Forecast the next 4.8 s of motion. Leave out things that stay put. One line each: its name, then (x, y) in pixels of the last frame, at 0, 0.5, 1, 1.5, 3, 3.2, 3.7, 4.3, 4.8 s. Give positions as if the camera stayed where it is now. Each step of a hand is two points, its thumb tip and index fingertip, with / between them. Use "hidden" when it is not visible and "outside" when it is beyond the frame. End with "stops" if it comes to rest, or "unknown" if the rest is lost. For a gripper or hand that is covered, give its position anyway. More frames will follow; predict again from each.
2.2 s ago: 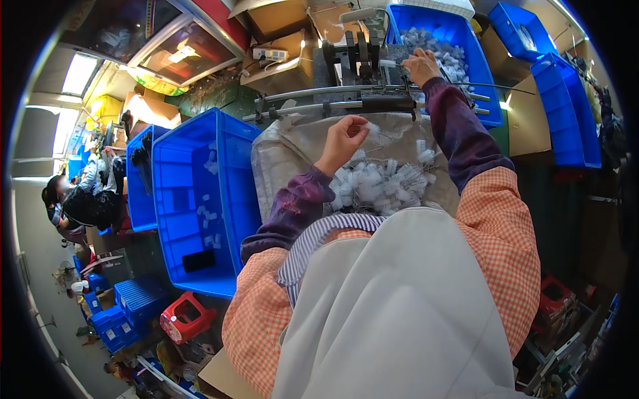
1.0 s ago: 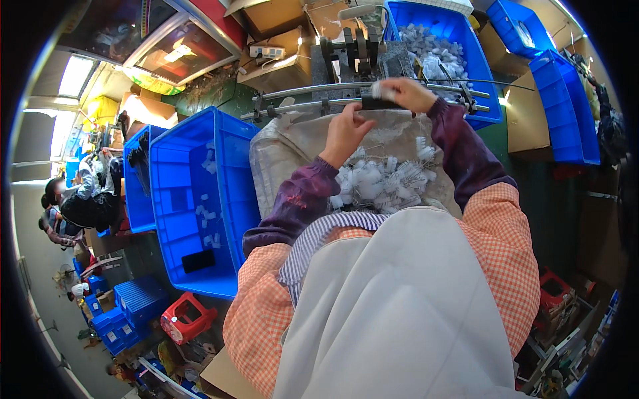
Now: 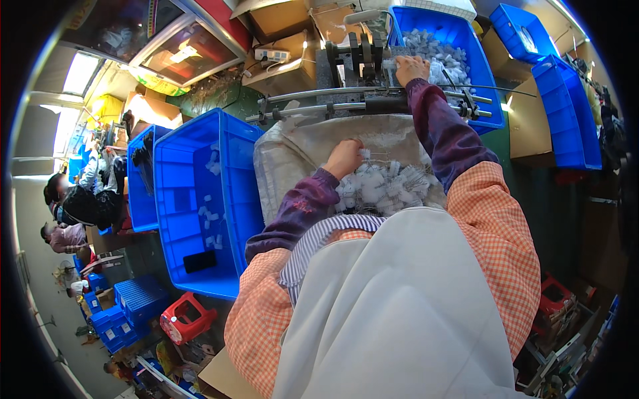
small white bristle brush: (389, 64) (375, 68) (394, 64) hidden hidden hidden hidden hidden hidden
small white bristle brush: (364, 154) (367, 148) (369, 136) (383, 113) (387, 64) (386, 63) (389, 66) hidden hidden
small white bristle brush: hidden hidden hidden hidden (350, 167) (351, 166) (363, 142) (383, 101) (388, 64)
left hand: (361, 157)/(362, 148) (361, 146)/(364, 140) (364, 137)/(365, 130) (377, 116)/(376, 111) (349, 172)/(343, 163) (349, 172)/(344, 163) (358, 155)/(349, 149) (378, 98)/(373, 97) (379, 120)/(372, 105)
right hand: (396, 65)/(398, 62) (377, 69)/(382, 66) (404, 67)/(405, 63) (390, 110)/(379, 101) (388, 63)/(389, 61) (388, 63)/(387, 61) (391, 69)/(392, 65) (387, 108)/(380, 98) (396, 65)/(394, 63)

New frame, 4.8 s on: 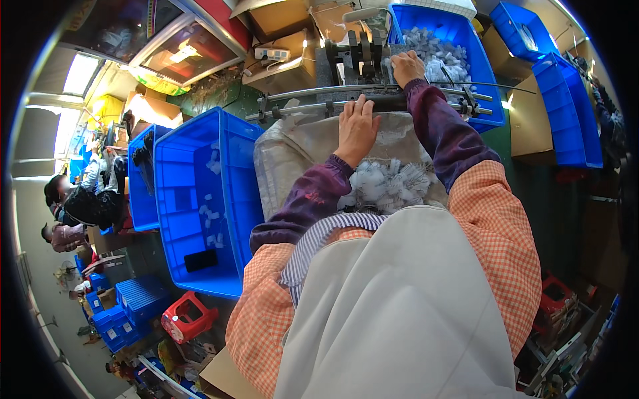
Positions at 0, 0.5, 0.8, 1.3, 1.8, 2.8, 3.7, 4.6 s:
small white bristle brush: hidden hidden hidden hidden hidden (345, 157) (385, 82) (389, 62)
left hand: (378, 118)/(371, 103) (378, 117)/(371, 102) (379, 118)/(372, 102) (379, 119)/(373, 103) (349, 154)/(342, 144) (336, 156)/(339, 150) (346, 134)/(332, 124) (352, 153)/(350, 150)
right hand: (395, 63)/(393, 61) (393, 64)/(392, 60) (392, 64)/(391, 60) (392, 62)/(391, 60) (391, 69)/(396, 65) (410, 61)/(407, 57) (390, 84)/(384, 80) (396, 63)/(397, 60)

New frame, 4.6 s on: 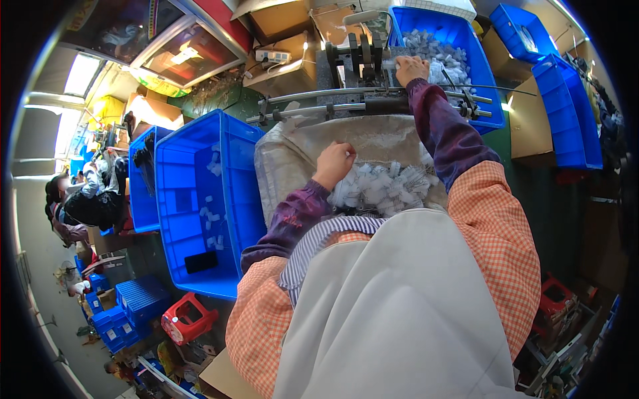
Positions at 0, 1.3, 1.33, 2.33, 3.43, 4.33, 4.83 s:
small white bristle brush: (389, 65) (432, 36) (432, 36) hidden hidden hidden hidden
small white bristle brush: hidden (372, 129) (375, 126) (385, 64) (388, 65) hidden hidden
small white bristle brush: hidden hidden hidden (353, 165) (344, 148) (390, 66) (384, 65)
left hand: (352, 155)/(351, 152) (363, 130)/(365, 121) (364, 128)/(366, 118) (352, 177)/(345, 170) (336, 148)/(334, 145) (358, 174)/(342, 166) (354, 172)/(347, 166)
right hand: (396, 66)/(398, 63) (421, 62)/(423, 57) (411, 70)/(411, 60) (392, 65)/(390, 61) (398, 69)/(399, 66) (397, 68)/(395, 65) (390, 66)/(389, 62)

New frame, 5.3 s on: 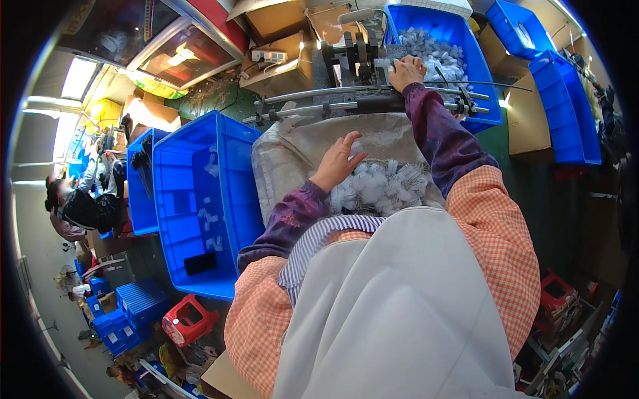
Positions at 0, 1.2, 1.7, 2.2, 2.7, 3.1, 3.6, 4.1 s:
small white bristle brush: hidden (370, 116) (384, 64) (382, 62) (381, 63) (382, 63) hidden hidden
small white bristle brush: hidden hidden hidden (353, 160) (353, 159) (357, 152) (363, 143) (370, 131)
left hand: (359, 152)/(357, 141) (363, 117)/(364, 113) (354, 168)/(353, 157) (353, 164)/(352, 155) (353, 164)/(351, 154) (350, 152)/(350, 142) (351, 141)/(349, 135) (364, 130)/(361, 125)
right hand: (389, 69)/(394, 66) (387, 106)/(377, 97) (389, 65)/(389, 63) (388, 64)/(388, 61) (387, 64)/(387, 60) (389, 70)/(395, 65) (382, 69)/(385, 65) (421, 55)/(424, 50)

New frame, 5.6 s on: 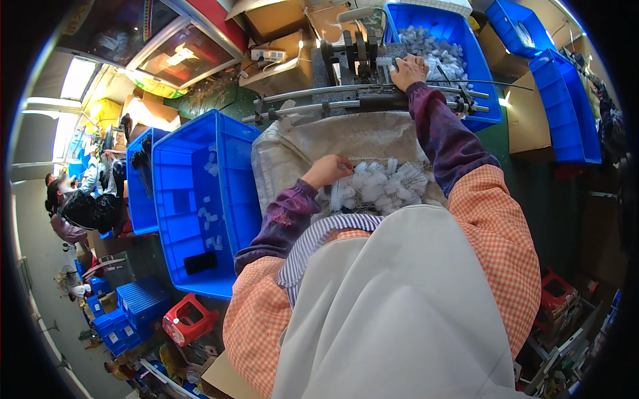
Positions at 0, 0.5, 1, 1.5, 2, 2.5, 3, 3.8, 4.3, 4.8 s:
small white bristle brush: (384, 62) (370, 63) hidden hidden hidden hidden hidden hidden hidden hidden
small white bristle brush: hidden hidden hidden (381, 75) (381, 61) (378, 61) (378, 62) (396, 57) hidden hidden
small white bristle brush: hidden hidden hidden hidden hidden hidden hidden (365, 137) (379, 91) (381, 62)
left hand: (349, 173)/(349, 167) (344, 143)/(346, 142) (352, 127)/(356, 126) (352, 138)/(344, 133) (348, 175)/(345, 171) (347, 147)/(347, 145) (348, 151)/(353, 143) (358, 138)/(359, 132) (364, 127)/(355, 123) (350, 179)/(347, 176)
right hand: (390, 68)/(397, 64) (378, 68)/(381, 64) (419, 53)/(422, 50) (384, 80)/(378, 75) (388, 64)/(385, 61) (384, 63)/(382, 59) (385, 68)/(392, 65) (410, 59)/(411, 57) (385, 90)/(378, 86) (386, 63)/(386, 60)

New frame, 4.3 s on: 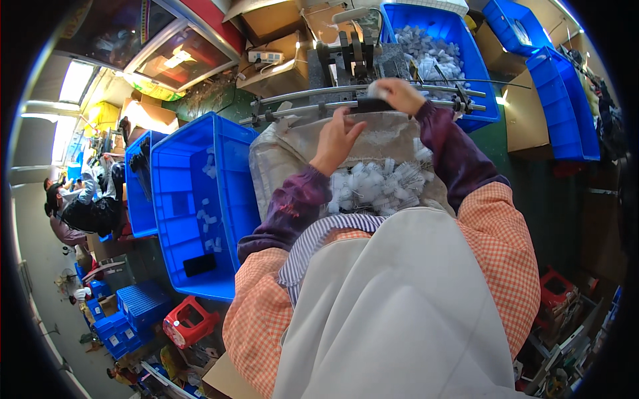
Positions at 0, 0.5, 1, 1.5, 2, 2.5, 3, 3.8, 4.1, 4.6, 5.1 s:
small white bristle brush: (375, 91) (377, 62) (381, 61) (366, 66) (381, 62) hidden hidden hidden hidden hidden hidden
black-bristled cleaning brush: hidden hidden hidden hidden hidden (323, 190) (323, 190) (323, 192) (323, 191) (307, 173) (310, 164)
left hand: (361, 127)/(352, 123) (348, 179)/(345, 177) (335, 170)/(326, 164) (328, 181)/(317, 179) (318, 174)/(320, 165) (322, 168)/(317, 159) (320, 183)/(314, 178) (338, 218)/(335, 213) (331, 206)/(329, 205) (294, 193)/(299, 187) (300, 188)/(306, 180)
right hand: (382, 90)/(374, 86) (383, 63)/(382, 60) (390, 65)/(392, 60) (367, 68)/(373, 64) (392, 65)/(393, 63) (414, 64)/(418, 57) (385, 133)/(380, 124) (394, 213)/(391, 185) (389, 204)/(382, 183) stops

